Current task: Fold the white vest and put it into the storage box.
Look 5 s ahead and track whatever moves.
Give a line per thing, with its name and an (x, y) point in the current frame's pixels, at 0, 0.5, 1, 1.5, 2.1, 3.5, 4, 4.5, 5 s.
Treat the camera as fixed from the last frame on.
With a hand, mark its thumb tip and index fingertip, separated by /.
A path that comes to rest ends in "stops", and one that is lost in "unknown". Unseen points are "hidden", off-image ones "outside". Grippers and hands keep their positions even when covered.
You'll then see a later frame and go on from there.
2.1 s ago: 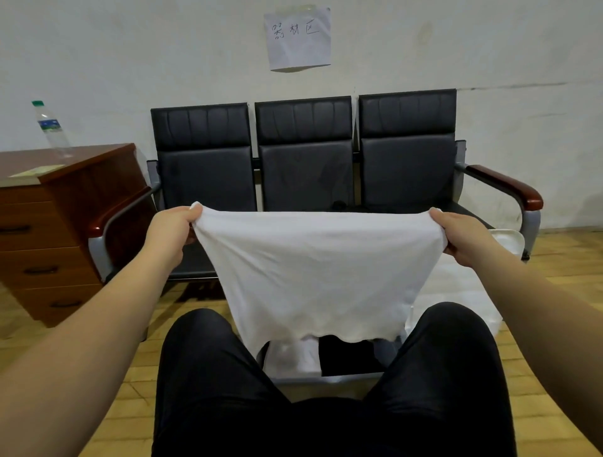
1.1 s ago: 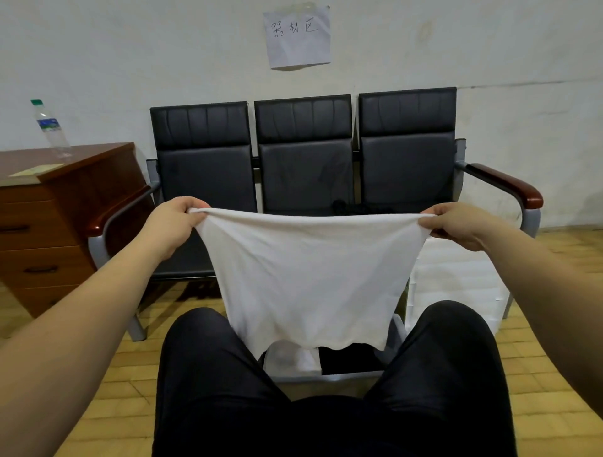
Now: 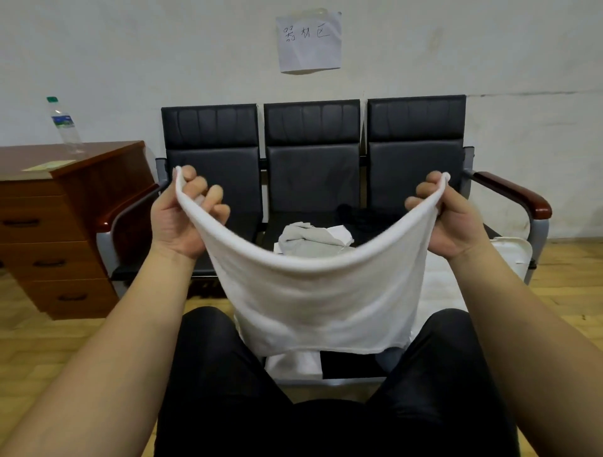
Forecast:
white vest: (318, 297) (329, 294) (328, 294) (332, 298) (354, 262) (325, 264) (323, 238) (324, 215) (322, 229)
left hand: (199, 168)/(210, 172) (314, 163)/(326, 165) (329, 177)/(335, 161) (320, 191)/(324, 201) (293, 256)/(293, 260) (279, 193)/(278, 197) (286, 187)/(289, 191) (295, 174)/(295, 178) (296, 202)/(298, 204)
right hand: (435, 169)/(431, 174) (328, 182)/(323, 178) (332, 187)/(323, 179) (327, 196)/(335, 191) (382, 173)/(387, 176) (381, 188)/(377, 191) (372, 187)/(369, 188) (354, 167)/(354, 170) (347, 198)/(346, 199)

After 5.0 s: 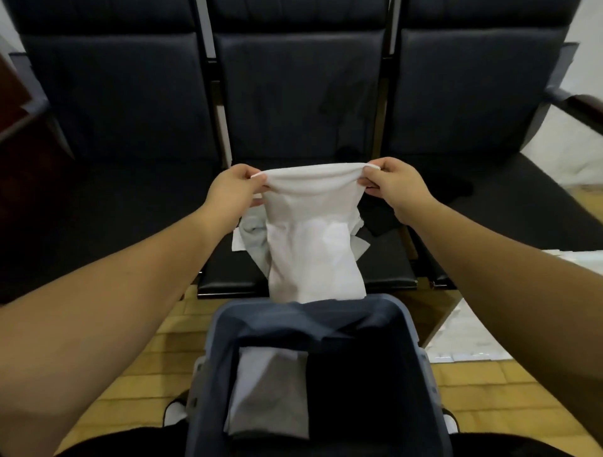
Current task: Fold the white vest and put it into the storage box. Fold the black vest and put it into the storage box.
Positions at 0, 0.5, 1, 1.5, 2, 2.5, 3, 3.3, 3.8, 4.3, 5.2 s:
white vest: (313, 234) (315, 259) (314, 264) (314, 265) (325, 271) (347, 330) (346, 399) (346, 364) (343, 395) (341, 392) (340, 371)
left hand: (262, 176)/(265, 180) (275, 279)/(278, 272) (282, 283)/(268, 282) (283, 284)/(278, 287) (278, 273)/(273, 266) (306, 323)/(311, 328) (303, 389)/(310, 399) (313, 358)/(316, 361) (315, 416)/(319, 411) (314, 385)/(313, 391) (377, 241)/(379, 222)
right hand: (365, 170)/(362, 171) (369, 279)/(362, 276) (357, 275)/(369, 278) (349, 279)/(353, 285) (365, 276)/(361, 275) (408, 335)/(397, 339) (385, 386)/(386, 398) (389, 352)/(382, 356) (388, 419)/(385, 418) (362, 387)/(362, 392) (401, 236)/(390, 217)

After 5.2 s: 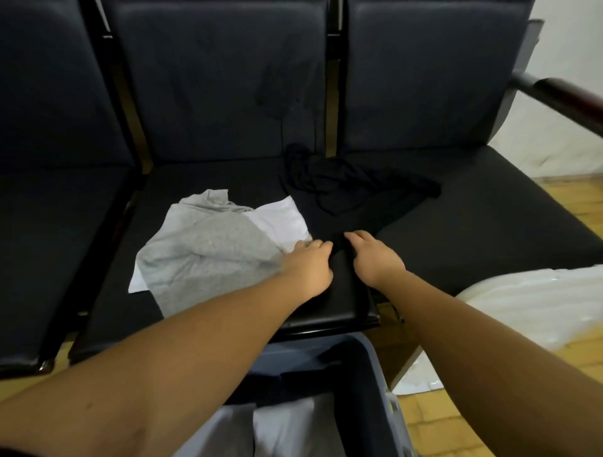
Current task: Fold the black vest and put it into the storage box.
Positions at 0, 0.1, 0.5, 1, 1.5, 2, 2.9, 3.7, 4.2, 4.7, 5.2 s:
black vest: (356, 193) (356, 193) (360, 203) (350, 237) (322, 183) (165, 349) hidden hidden outside outside outside
left hand: (328, 264)/(331, 238) (328, 257)/(327, 239) (328, 253)/(327, 251) (294, 183)/(306, 175) unknown
right hand: (358, 254)/(345, 230) (362, 253)/(345, 231) (347, 258)/(347, 256) (364, 270)/(363, 266) (517, 220)/(500, 227) unknown

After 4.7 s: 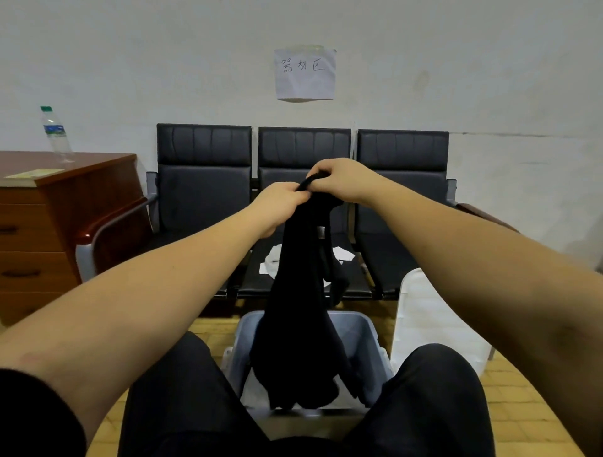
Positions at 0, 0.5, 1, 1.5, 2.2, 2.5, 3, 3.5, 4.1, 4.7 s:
black vest: (300, 302) (305, 287) (280, 277) (300, 285) (298, 284) (299, 294) (300, 300) (290, 293) (298, 309) (300, 301)
left hand: (309, 194)/(314, 199) (280, 182)/(293, 182) (270, 173)/(276, 169) (258, 163)/(263, 164) (259, 156)/(266, 156) (289, 162)/(298, 158) (302, 173)/(307, 170) (298, 164)/(304, 159) (268, 166)/(273, 163) (311, 180)/(312, 182)
right hand: (309, 185)/(306, 184) (339, 250)/(338, 255) (352, 210)/(354, 207) (359, 204)/(348, 189) (351, 178)/(347, 179) (323, 166)/(324, 172) (326, 188)/(320, 189) (307, 294)/(309, 297) (347, 289)/(340, 290) (302, 295)/(295, 292)

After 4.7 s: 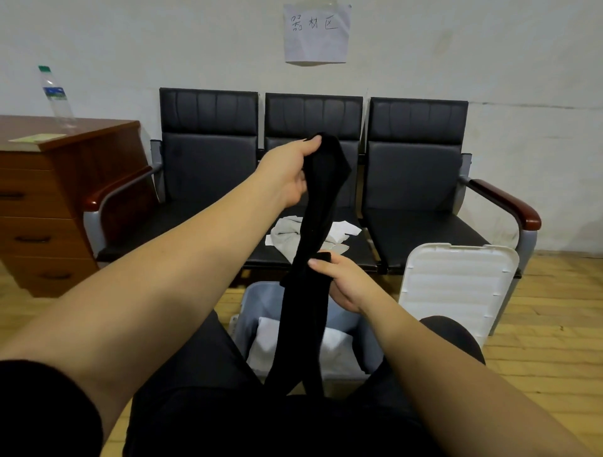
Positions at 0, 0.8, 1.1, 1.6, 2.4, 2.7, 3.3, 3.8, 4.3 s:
black vest: (307, 269) (323, 297) (318, 301) (306, 286) (307, 243) (310, 244) (306, 262) (307, 236) (307, 230)
left hand: (321, 143)/(322, 145) (303, 278)/(306, 271) (283, 257)/(291, 256) (258, 187)/(269, 193) (184, 138)/(189, 142) (191, 154)/(185, 159) (183, 173)/(200, 169) (190, 160)/(186, 161) (174, 141)/(174, 136)
right hand: (308, 263)/(301, 260) (342, 220)/(325, 219) (348, 217)/(329, 217) (375, 199)/(360, 199) (433, 173)/(431, 180) (435, 175)/(435, 185) (434, 195)/(421, 188) (434, 188)/(433, 190) (440, 171)/(426, 169)

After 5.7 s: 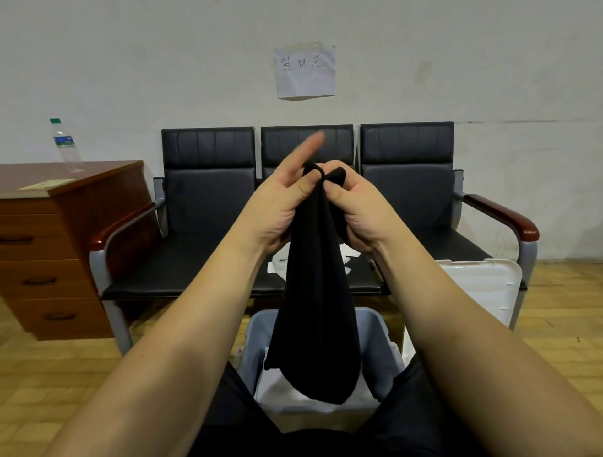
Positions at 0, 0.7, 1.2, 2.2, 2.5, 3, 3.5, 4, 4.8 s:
black vest: (317, 297) (327, 317) (330, 277) (298, 243) (297, 294) (313, 268) (319, 252) (315, 238) (313, 269)
left hand: (326, 170)/(326, 139) (317, 206)/(324, 215) (297, 271)/(296, 262) (246, 170)/(250, 166) (252, 237)/(252, 237) (267, 221)/(270, 216) (279, 206)/(281, 203) (287, 203)/(288, 201) (286, 273)/(292, 267)
right hand: (306, 182)/(306, 176) (318, 218)/(325, 208) (322, 199)/(341, 190) (371, 177)/(373, 183) (360, 225)/(360, 228) (368, 222)/(364, 220) (366, 207)/(363, 206) (349, 205)/(348, 206) (345, 276)/(340, 272)

